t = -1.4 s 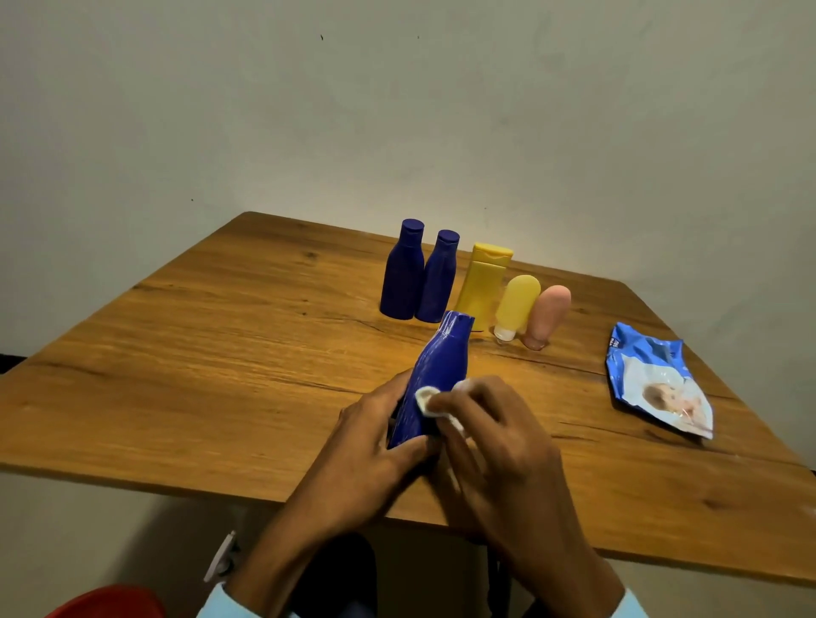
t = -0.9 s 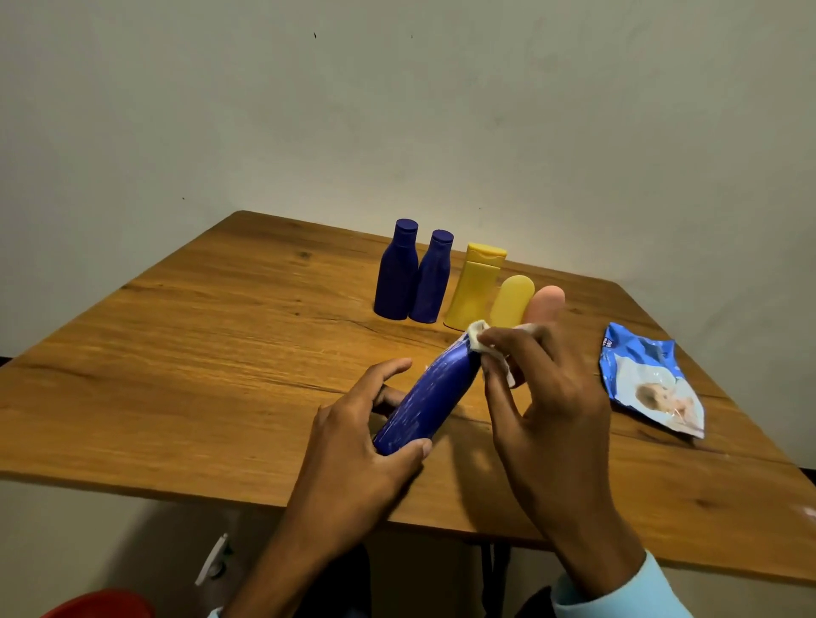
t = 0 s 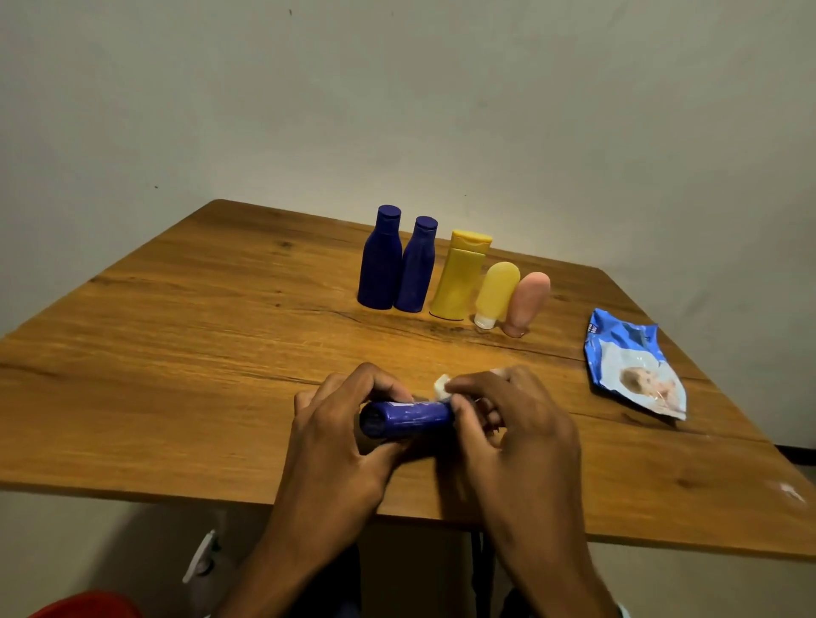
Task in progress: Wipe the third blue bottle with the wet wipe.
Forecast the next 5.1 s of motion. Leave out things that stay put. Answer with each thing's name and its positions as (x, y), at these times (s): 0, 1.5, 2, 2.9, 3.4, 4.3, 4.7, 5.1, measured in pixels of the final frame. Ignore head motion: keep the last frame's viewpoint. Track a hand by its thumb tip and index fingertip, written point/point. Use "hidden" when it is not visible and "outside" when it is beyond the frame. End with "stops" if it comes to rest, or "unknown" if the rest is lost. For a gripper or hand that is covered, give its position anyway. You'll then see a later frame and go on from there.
blue bottle without lid: (421, 418) (438, 435) (443, 438) (447, 439) (450, 440) (451, 442) (447, 423) (415, 409)
crumpled white wet wipe: (446, 389) (478, 408) (472, 415) (512, 407) (511, 413) (512, 424) (549, 420) (449, 411)
left hand: (420, 448)/(408, 402) (403, 467)/(422, 420) (411, 458)/(424, 421) (394, 467)/(422, 427) (396, 478)/(428, 428) (395, 471)/(425, 428) (431, 450)/(417, 388) (414, 420)/(391, 365)
right hand: (447, 406)/(443, 381) (490, 410)/(480, 392) (489, 441)/(467, 407) (526, 429)/(503, 392) (530, 434)/(508, 407) (529, 441)/(511, 395) (551, 445)/(551, 406) (452, 438)/(447, 394)

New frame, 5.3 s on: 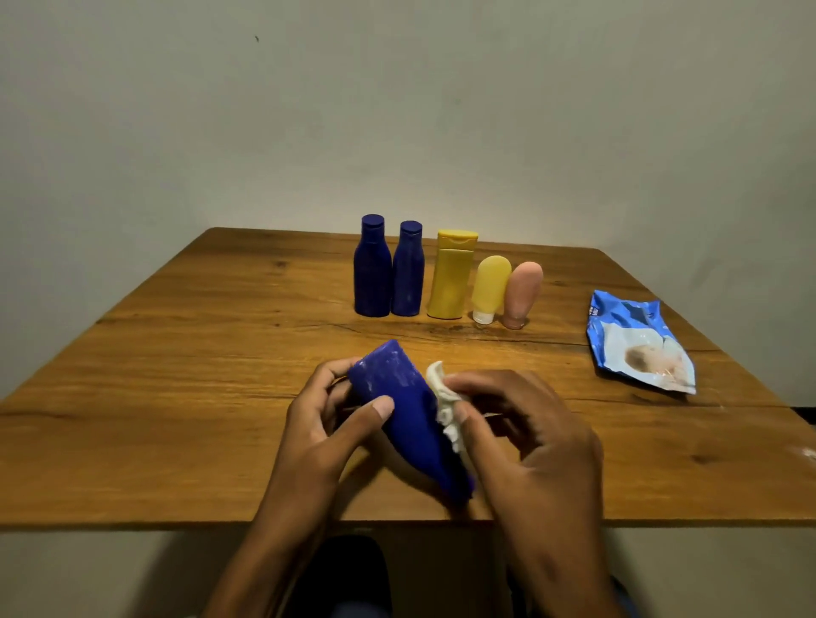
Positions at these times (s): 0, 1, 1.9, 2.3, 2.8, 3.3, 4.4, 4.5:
blue bottle without lid: (411, 418) (422, 416) (435, 434) (454, 442) (448, 454) (441, 436) (453, 434) (395, 447)
crumpled white wet wipe: (444, 403) (480, 378) (497, 382) (416, 451) (507, 422) (426, 457) (384, 446) (396, 441)
left hand: (386, 406)/(379, 367) (423, 457)/(403, 374) (430, 475)/(422, 374) (438, 482)/(445, 386) (442, 501)/(440, 401) (420, 465)/(421, 414) (403, 464)/(410, 420) (410, 460)/(411, 420)
right hand: (456, 414)/(448, 380) (485, 415)/(488, 374) (506, 414)/(504, 376) (424, 480)/(415, 456) (522, 438)/(513, 414) (442, 471)/(433, 450) (399, 463)/(383, 434) (416, 458)/(400, 427)

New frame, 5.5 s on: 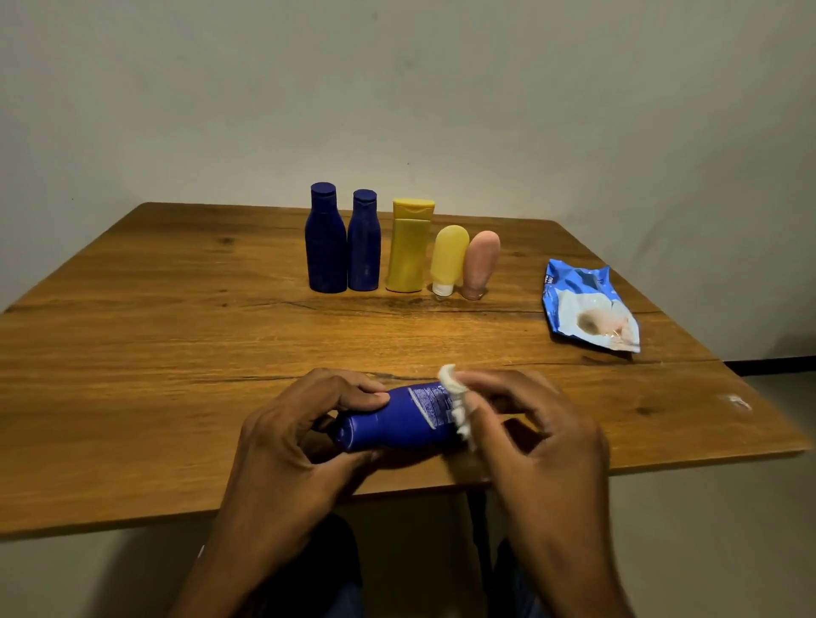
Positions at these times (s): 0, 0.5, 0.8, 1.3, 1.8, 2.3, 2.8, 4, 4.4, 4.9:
blue bottle without lid: (408, 418) (394, 423) (390, 420) (407, 413) (384, 416) (394, 418) (404, 418) (367, 405) (315, 390) (343, 394)
crumpled white wet wipe: (455, 398) (438, 392) (424, 392) (506, 404) (406, 411) (444, 409) (503, 403) (416, 439) (388, 397) (368, 429)
left hand: (381, 456)/(375, 397) (371, 437)/(373, 376) (376, 437)/(361, 365) (361, 449)/(360, 394) (365, 452)/(362, 402) (368, 441)/(356, 403) (358, 439)/(358, 402) (368, 431)/(349, 363) (350, 404)/(329, 346) (369, 412)/(360, 345)
right hand: (464, 403)/(456, 375) (448, 401)/(439, 375) (427, 413)/(418, 381) (508, 410)/(505, 377) (414, 424)/(404, 396) (447, 421)/(433, 394) (509, 405)/(500, 377) (427, 442)/(414, 412) (397, 390)/(385, 357) (393, 457)/(363, 407)

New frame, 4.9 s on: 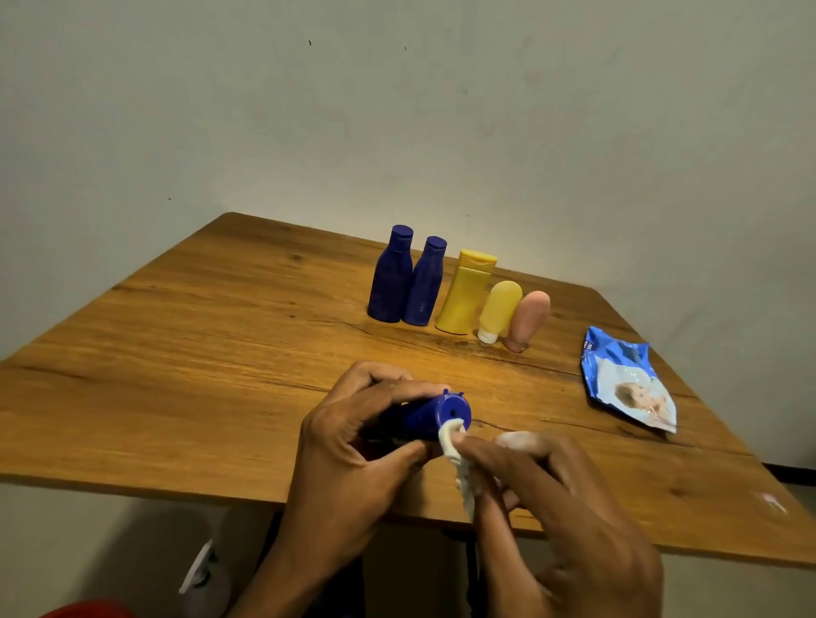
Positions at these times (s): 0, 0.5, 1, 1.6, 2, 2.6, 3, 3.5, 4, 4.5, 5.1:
blue bottle without lid: (421, 418) (423, 423) (433, 428) (432, 430) (433, 427) (426, 421) (428, 426) (412, 410) (386, 407) (361, 363) (384, 418)
crumpled white wet wipe: (456, 452) (467, 408) (504, 449) (478, 431) (502, 443) (503, 437) (489, 420) (478, 448) (481, 414) (355, 378) (414, 423)
left hand: (440, 439)/(442, 378) (445, 447)/(449, 384) (446, 453)/(453, 389) (454, 451)/(467, 393) (453, 456)/(457, 388) (445, 447)/(447, 384) (437, 452)/(452, 389) (440, 430)/(431, 373) (362, 384)/(362, 338) (356, 397)/(358, 344) (351, 395)/(361, 344)
right hand: (478, 480)/(452, 432) (475, 448)/(463, 391) (536, 478)/(484, 442) (493, 476)/(466, 430) (522, 486)/(492, 443) (527, 480)/(498, 432) (512, 450)/(486, 409) (492, 478)/(475, 447) (495, 440)/(482, 385) (373, 415)/(358, 369) (423, 451)/(419, 408)

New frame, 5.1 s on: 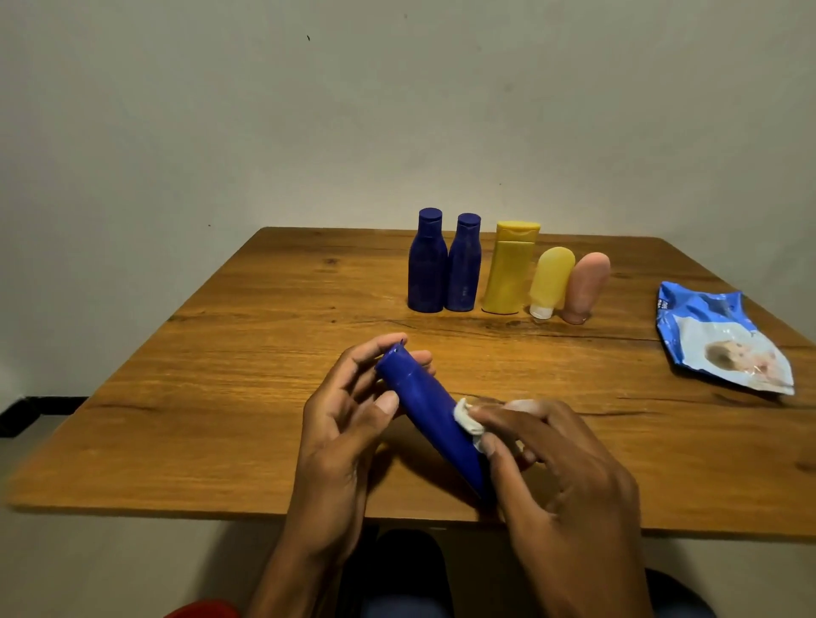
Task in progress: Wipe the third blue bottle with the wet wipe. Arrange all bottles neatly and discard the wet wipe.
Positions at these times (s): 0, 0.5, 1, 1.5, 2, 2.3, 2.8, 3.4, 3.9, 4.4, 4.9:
blue bottle without lid: (437, 420) (457, 415) (457, 414) (452, 413) (468, 413) (420, 381) (363, 251) (373, 267) (379, 275) stops
crumpled white wet wipe: (471, 422) (416, 390) (517, 415) (514, 407) (592, 403) (597, 409) (594, 413) (592, 407) (481, 408) (384, 389) hidden
left hand: (398, 400)/(401, 344) (423, 415)/(424, 357) (412, 410)/(413, 367) (417, 438)/(422, 405) (428, 423)/(421, 380) (381, 365)/(373, 302) (345, 228)/(350, 197) (358, 257)/(366, 226) (332, 325)/(319, 261) (467, 289)/(454, 231) (575, 268)/(574, 238)
right hand: (485, 451)/(473, 406) (423, 386)/(415, 360) (512, 445)/(511, 409) (490, 419)/(487, 392) (586, 399)/(586, 391) (588, 400)/(587, 392) (585, 405)/(586, 395) (591, 404)/(589, 381) (480, 412)/(472, 372) (537, 333)/(526, 304) (592, 280)/(590, 261)

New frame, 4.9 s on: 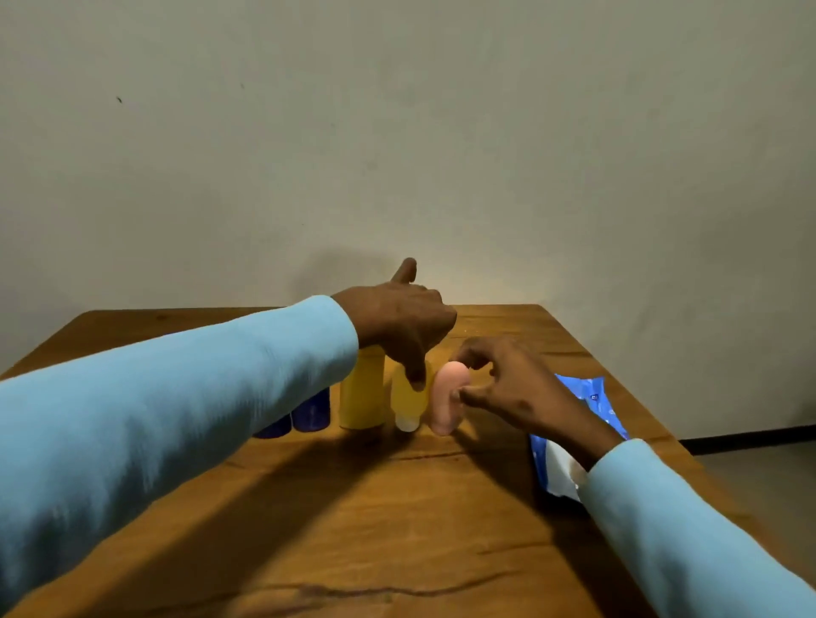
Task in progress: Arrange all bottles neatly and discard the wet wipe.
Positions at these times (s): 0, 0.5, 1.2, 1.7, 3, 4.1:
blue bottle without lid: (192, 404) (192, 404) (192, 404) (192, 404) (192, 404) (227, 306)
wide blue capped bottle: (273, 426) (273, 426) (273, 426) (273, 426) (273, 426) (287, 294)
slim blue capped bottle: (311, 410) (311, 410) (311, 410) (311, 379) (343, 307) (352, 313)
tall yellow bottle: (362, 389) (362, 389) (362, 389) (364, 379) (390, 309) (399, 319)
small yellow squeeze tube: (408, 398) (432, 304) (422, 318) (420, 309) stops
small pink squeeze tube: (447, 398) (468, 306) (458, 315) stops
left hand: (432, 381)/(430, 344) (444, 294)/(442, 273) (432, 297)/(423, 278) (304, 359)/(316, 329) (342, 281)/(340, 262) (216, 294)/(224, 277)
right hand: (454, 389)/(451, 366) (475, 298)/(477, 289) (474, 298)/(478, 274) (356, 358)/(360, 330) (380, 287)/(381, 261) (284, 273)/(280, 258)

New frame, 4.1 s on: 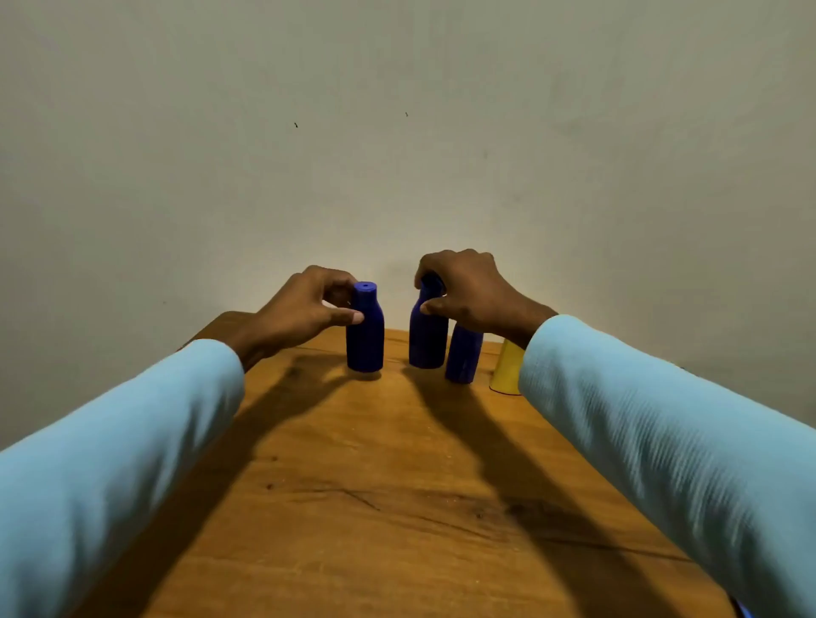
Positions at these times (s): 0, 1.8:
blue bottle without lid: (365, 330) (376, 285)
wide blue capped bottle: (428, 326) (415, 292)
left hand: (357, 317)/(367, 300) (285, 361)/(270, 312)
right hand: (425, 303)/(422, 287) (445, 354)/(438, 323)

